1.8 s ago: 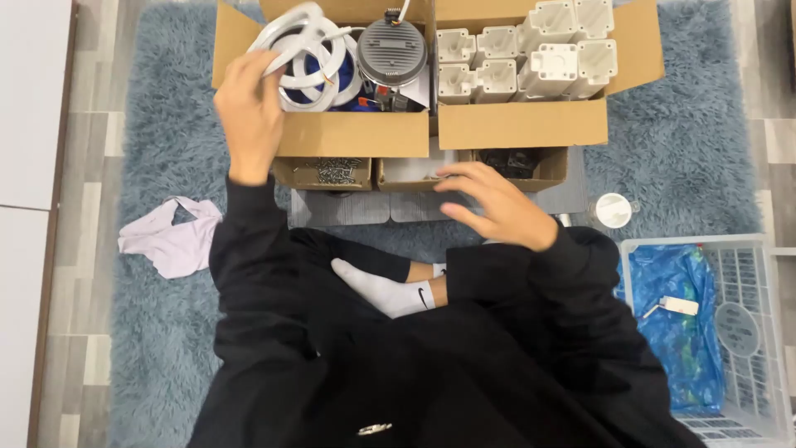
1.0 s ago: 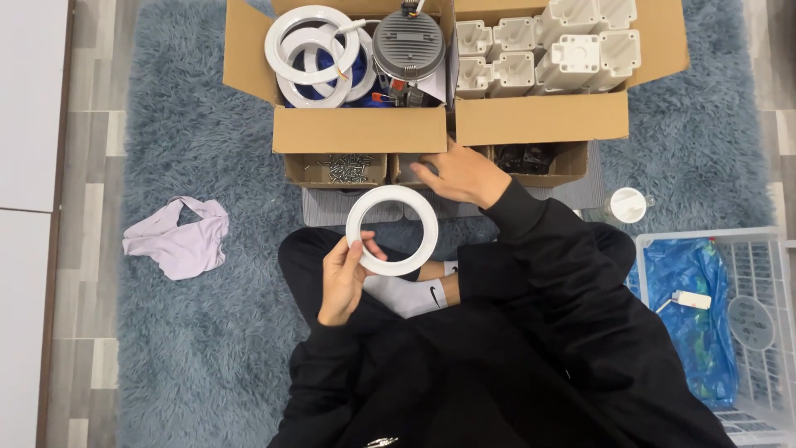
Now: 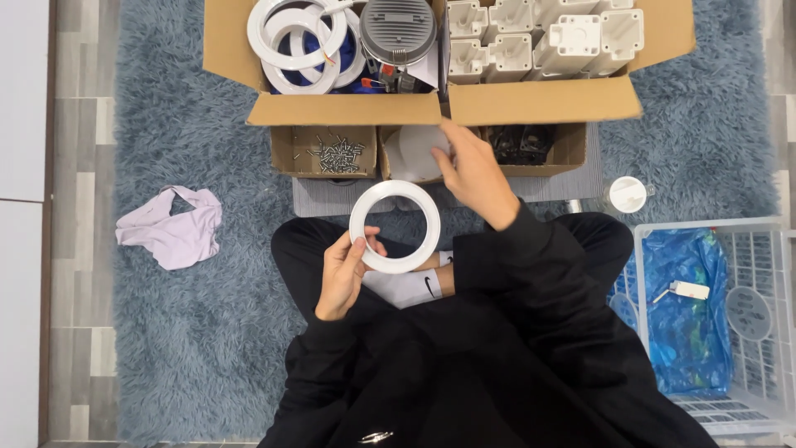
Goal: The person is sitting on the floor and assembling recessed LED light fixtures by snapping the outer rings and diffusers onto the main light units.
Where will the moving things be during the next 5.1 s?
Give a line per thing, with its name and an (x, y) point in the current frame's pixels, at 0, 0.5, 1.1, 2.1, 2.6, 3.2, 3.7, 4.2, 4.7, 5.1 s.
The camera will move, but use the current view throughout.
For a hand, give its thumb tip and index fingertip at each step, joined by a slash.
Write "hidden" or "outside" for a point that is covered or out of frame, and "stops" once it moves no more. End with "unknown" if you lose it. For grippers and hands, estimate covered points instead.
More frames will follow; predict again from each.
white plastic outer ring: (394, 227) (401, 192) (432, 140) (449, 135) stops
frosted round diffuser disc: (420, 153) (522, 131) (463, 131) (449, 134) (455, 134) (454, 132) (453, 124) (453, 124) (453, 124) hidden
grey ribbed LED light unit with cable: (397, 27) (397, 27) (397, 27) (397, 27) (397, 27) (410, 30) (425, 155) (450, 185) (452, 151) (450, 129)
left hand: (363, 236)/(378, 229) (365, 208)/(379, 193) (436, 196)/(383, 140) (452, 187)/(399, 141) (405, 66)/(365, 18) (424, 34)/(386, 16) (431, 197)/(424, 104) (448, 229)/(441, 148) (443, 199)/(419, 135) (440, 156)/(429, 117)
right hand: (436, 147)/(433, 124) (547, 140)/(575, 107) (487, 142)/(495, 107) (454, 148)/(462, 120) (450, 167)/(461, 129) (452, 176)/(463, 132) (485, 181)/(487, 140) (477, 190)/(489, 164) (491, 158)/(502, 135) (481, 138)/(484, 110)

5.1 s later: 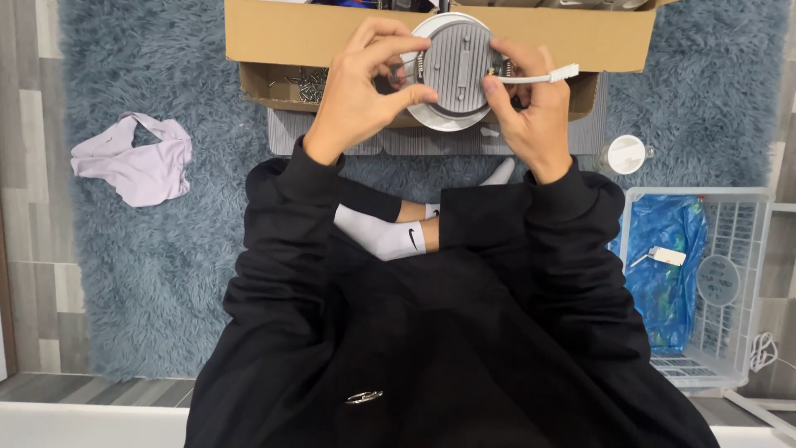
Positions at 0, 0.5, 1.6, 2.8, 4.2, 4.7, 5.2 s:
white plastic outer ring: (450, 72) (450, 72) (454, 77) (496, 184) (460, 217) (462, 218) (462, 231)
grey ribbed LED light unit with cable: (456, 66) (451, 67) (453, 78) (468, 181) (445, 217) stops
left hand: (437, 99)/(429, 48) (427, 88)/(427, 46) (456, 120)/(471, 41) (473, 225)/(492, 132) (453, 260)/(450, 173) (464, 253)/(449, 165) (450, 252)/(454, 175)
right hand: (487, 81)/(496, 45) (469, 86)/(480, 49) (467, 98)/(479, 56) (452, 248)/(531, 112) (464, 275)/(473, 147) (467, 242)/(461, 138) (483, 201)/(469, 178)

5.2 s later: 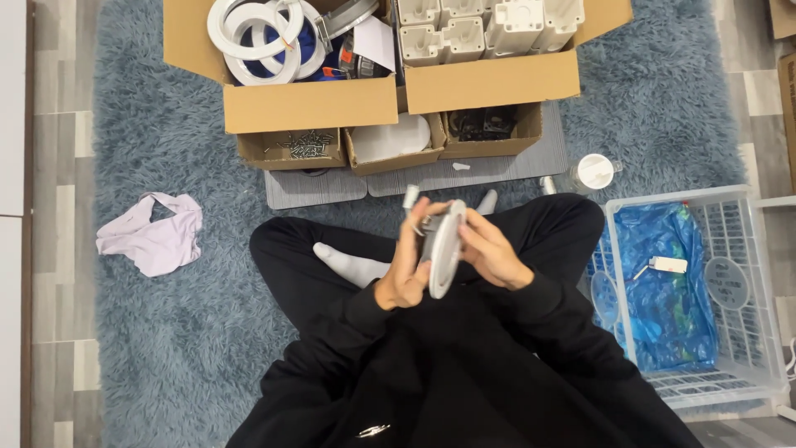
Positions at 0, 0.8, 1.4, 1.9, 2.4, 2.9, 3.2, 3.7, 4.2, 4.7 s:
white plastic outer ring: (446, 249) (723, 219) (686, 223) (669, 224) (670, 212) stops
frosted round diffuser disc: (449, 250) (723, 219) (686, 223) (669, 224) (670, 212) stops
white plastic outer ring: (255, 21) (255, 21) (255, 21) (255, 21) (257, 26) (259, 29) (252, 23) (210, 20) (194, 32) (358, 83)
left hand: (434, 264)/(427, 197) (365, 243)/(362, 228) (367, 246)/(363, 232) (369, 240)/(371, 223) (317, 44)/(293, 23) (302, 40)/(288, 14) (283, 34)/(284, 11) (240, 27)/(243, 5) (210, 25)/(190, 2) (336, 119)/(315, 78)
right hand: (467, 224)/(451, 206) (732, 243)/(726, 235) (684, 239)/(683, 234) (671, 224)/(686, 232) (586, 162)/(598, 152) (548, 169)/(561, 166) (550, 169)/(561, 168) (548, 169)/(560, 168) (549, 168)/(562, 168) (483, 174)/(481, 148)

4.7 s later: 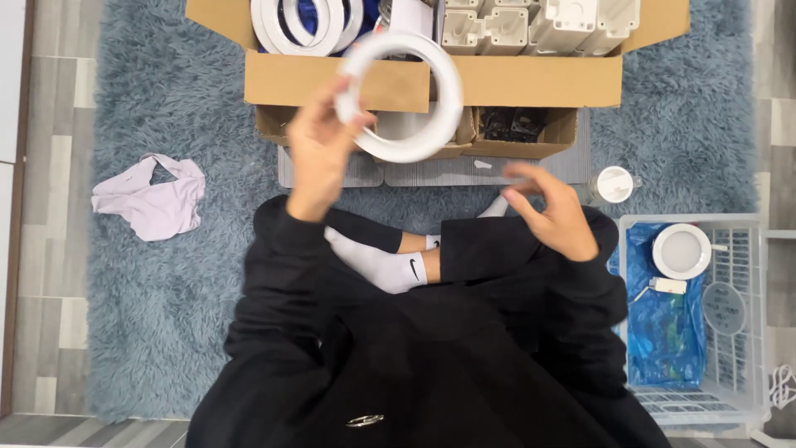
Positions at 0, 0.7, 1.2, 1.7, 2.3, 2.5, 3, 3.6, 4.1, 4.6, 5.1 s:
white plastic outer ring: (399, 96) (490, 102) (496, 83) (491, 78) (490, 85) (488, 87) (490, 93) (481, 86) stops
frosted round diffuser disc: hidden hidden hidden hidden hidden (446, 128) (436, 166) (459, 174) (487, 91) (480, 90) (478, 89)
left hand: (367, 124)/(350, 79) (445, 144)/(426, 91) (425, 161)/(433, 155) (433, 153)/(422, 132) (419, 127)/(416, 122) (412, 124)/(435, 108) (405, 172)/(427, 167) (434, 186)/(453, 204) (420, 218)/(432, 209) (446, 327)/(452, 318) (446, 412)/(464, 404)
right hand: (507, 197)/(509, 170) (515, 135)/(515, 128) (497, 131)/(499, 126) (494, 133)/(498, 124) (487, 149)/(490, 139) (484, 152)/(488, 144) (484, 155)/(489, 148) (444, 216)/(453, 169) (473, 131)/(494, 91) (467, 127)/(490, 88) (478, 118)/(487, 85)

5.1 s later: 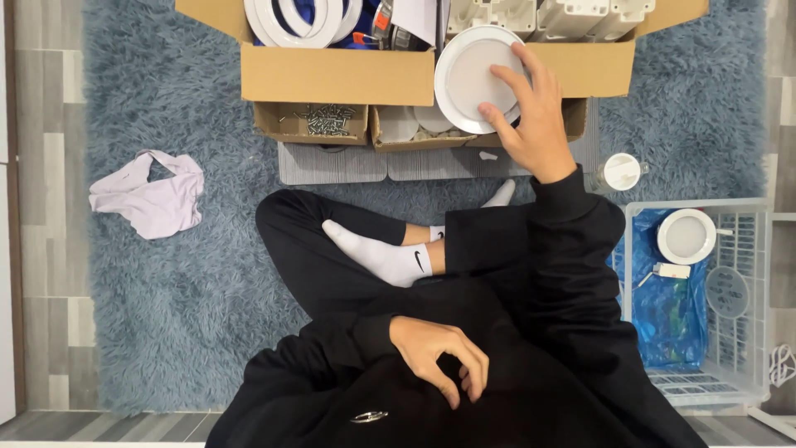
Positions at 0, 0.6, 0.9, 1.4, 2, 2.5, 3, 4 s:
white plastic outer ring: (483, 80) (485, 84) (485, 83) (481, 72) (473, 68) stops
frosted round diffuser disc: (483, 80) (495, 87) (498, 86) (480, 76) stops
grey ribbed LED light unit with cable: hidden hidden hidden hidden hidden hidden (450, 95) (487, 92)
left hand: (451, 407)/(468, 399) (455, 403)/(472, 396) (459, 396)/(466, 397) (418, 132)/(417, 120) outside/(326, 2) outside (410, 139)/(400, 118) (463, 119)/(465, 60)
right hand: (482, 107)/(491, 71) (487, 102)/(494, 78) (481, 114)/(496, 78) (476, 136)/(491, 106) (472, 139)/(482, 115) (479, 138)/(489, 118) (546, 139)/(526, 108) (513, 94)/(525, 62)

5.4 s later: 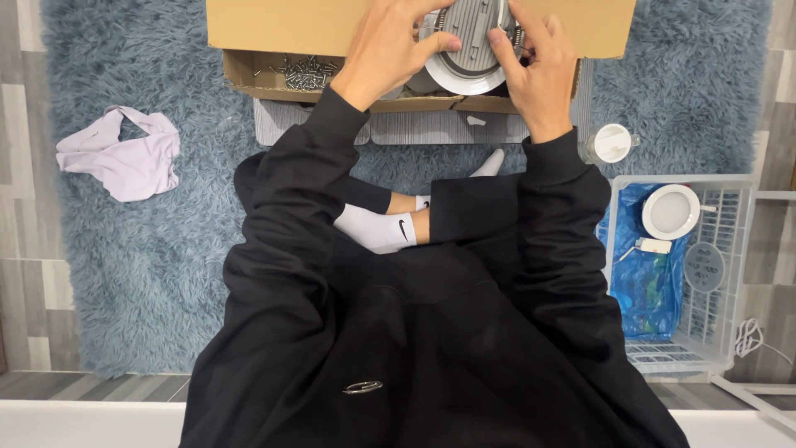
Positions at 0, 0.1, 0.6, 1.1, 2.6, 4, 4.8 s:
white plastic outer ring: (469, 42) (469, 42) (479, 40) (496, 40) (473, 227) (410, 223) (690, 160)
frosted round diffuser disc: hidden hidden hidden hidden hidden (416, 237) (701, 166)
grey ribbed LED light unit with cable: (473, 30) (474, 30) (480, 35) (493, 42) (450, 220) (388, 214) hidden
left hand: (456, 44)/(450, 7) (458, 47)/(450, 4) (478, 80)/(492, 6) (491, 84)/(507, 8) (459, 275)/(457, 170) (411, 222)/(417, 177) (388, 198)/(391, 177)
right hand: (493, 33)/(508, 5) (490, 37)/(508, 5) (489, 42)/(508, 10) (496, 50)/(527, 8) (448, 290)/(503, 164) (429, 214)/(430, 156) (686, 186)/(702, 155)

